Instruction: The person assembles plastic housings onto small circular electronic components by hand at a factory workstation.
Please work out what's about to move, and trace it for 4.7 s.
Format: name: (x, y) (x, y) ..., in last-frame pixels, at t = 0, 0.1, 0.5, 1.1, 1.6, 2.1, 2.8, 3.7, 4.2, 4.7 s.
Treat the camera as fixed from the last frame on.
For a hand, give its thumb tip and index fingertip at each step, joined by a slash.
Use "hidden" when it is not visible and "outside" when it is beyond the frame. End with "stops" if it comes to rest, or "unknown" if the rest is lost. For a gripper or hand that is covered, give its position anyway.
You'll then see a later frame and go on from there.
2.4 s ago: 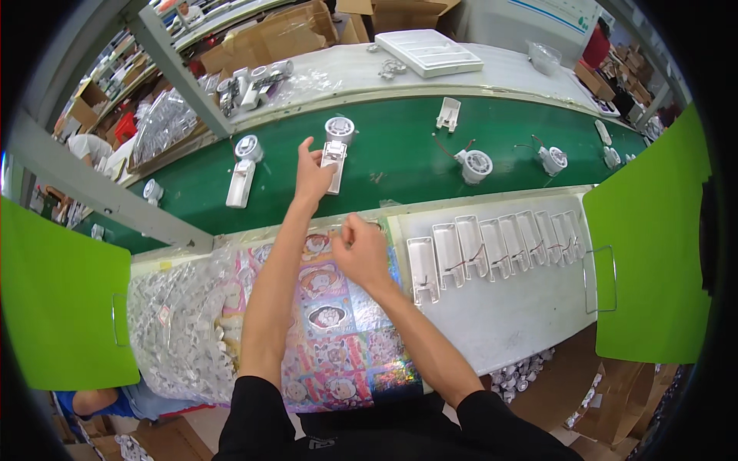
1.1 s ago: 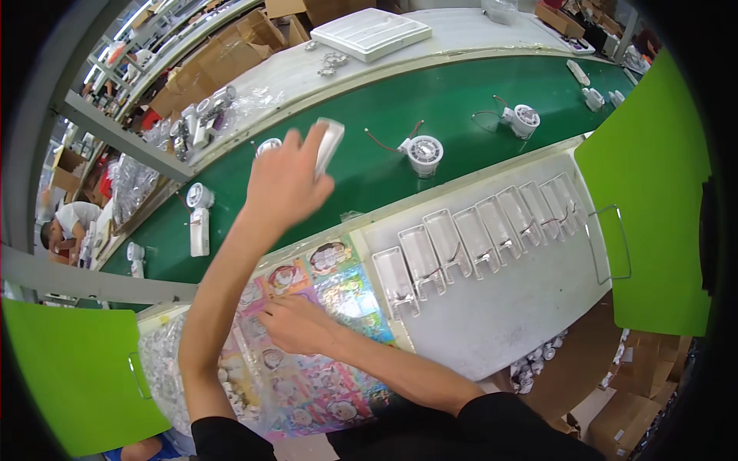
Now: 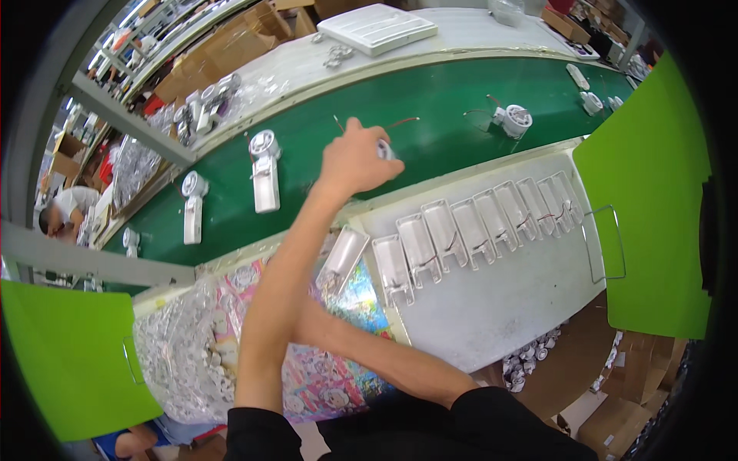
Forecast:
white rectangular plastic housing: (344, 258) (344, 258) (344, 258) (344, 258) (344, 258) (344, 258) (344, 258) (344, 258) (357, 280) (354, 308)
round white fan head with wires: (382, 151) (337, 165) (240, 371) (289, 378) (289, 374) (306, 374) (336, 373) (409, 348) (419, 352) (439, 336)
small white plastic hinge clip: hidden hidden hidden hidden (309, 322) (317, 356) (353, 361) (405, 336) (405, 346) (404, 351)
left hand: (392, 168)/(380, 144) (348, 181)/(341, 154) (266, 368)/(250, 346) (306, 377)/(300, 361) (303, 374)/(280, 356) (316, 381)/(301, 359) (348, 378)/(334, 361) (366, 311)/(353, 292) (358, 305)/(344, 267) (351, 324)/(354, 293)
right hand: (258, 318)/(253, 302) (265, 317)/(260, 307) (280, 301)/(280, 295) (237, 292)/(227, 288) (318, 318)/(299, 318) (336, 364)/(315, 362) (355, 366)/(349, 346) (404, 334)/(399, 327) (396, 375)/(412, 351) (420, 369)/(416, 346)

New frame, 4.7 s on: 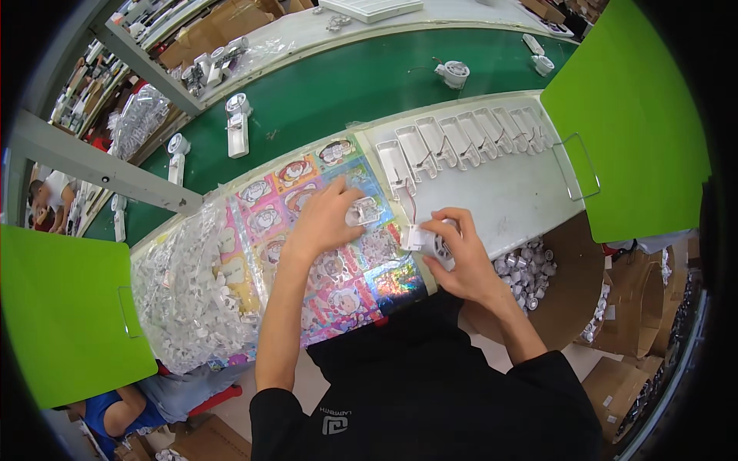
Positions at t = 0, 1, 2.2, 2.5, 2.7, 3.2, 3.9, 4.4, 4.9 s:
white rectangular plastic housing: (360, 212) (351, 246) (277, 134) stops
round white fan head with wires: (437, 245) (399, 235) (274, 98) stops
round white fan head with wires: (454, 74) (454, 74) (454, 74) (454, 74) (432, 62) (340, 138) (299, 282) (293, 287) (283, 287)
small white plastic hinge clip: (411, 237) (370, 239) hidden hidden hidden hidden hidden hidden hidden
small white plastic hinge clip: hidden hidden hidden hidden hidden hidden hidden (228, 231) (274, 212)
left hand: (357, 230)/(359, 198) (367, 260)/(365, 231) (309, 82)/(293, 60) (444, 91)/(432, 64) (446, 98)/(433, 73) (343, 170)/(347, 137) (340, 271)/(337, 261) (337, 272)/(334, 261) (331, 264)/(295, 254)
right hand: (428, 260)/(422, 227) (404, 256)/(373, 243) (422, 245)/(422, 242) (421, 244)/(422, 240) (419, 246)/(419, 242) (423, 240)/(423, 237) (248, 248)/(236, 243) (232, 240)/(228, 230) (279, 211)/(272, 203)

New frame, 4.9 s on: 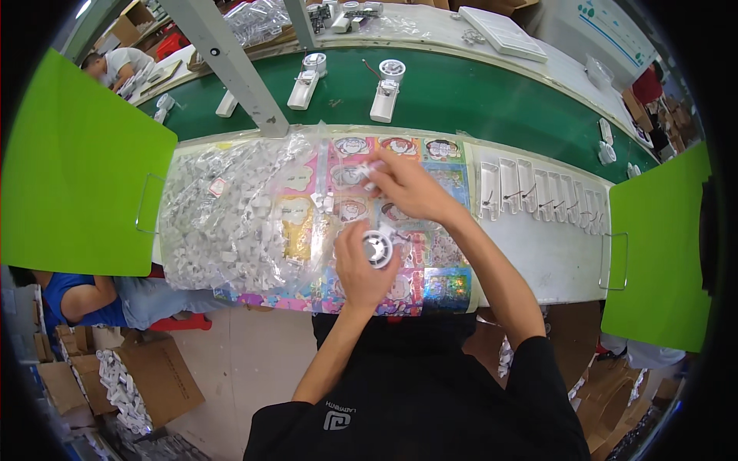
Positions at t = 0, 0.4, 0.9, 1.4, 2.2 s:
round white fan head with wires: (376, 248) (390, 256) (414, 270) (457, 274) (433, 266)
small white plastic hinge clip: (366, 173) (400, 227) (427, 249) (473, 256) (453, 239)
left hand: (394, 246)/(370, 221) (398, 253)/(388, 232) (418, 255)/(417, 244) (463, 257)/(459, 255) (187, 333)/(207, 286)
right hand: (373, 175)/(366, 164) (408, 232)/(401, 220) (429, 259)/(427, 241) (472, 260)/(468, 250) (458, 237)/(449, 231)

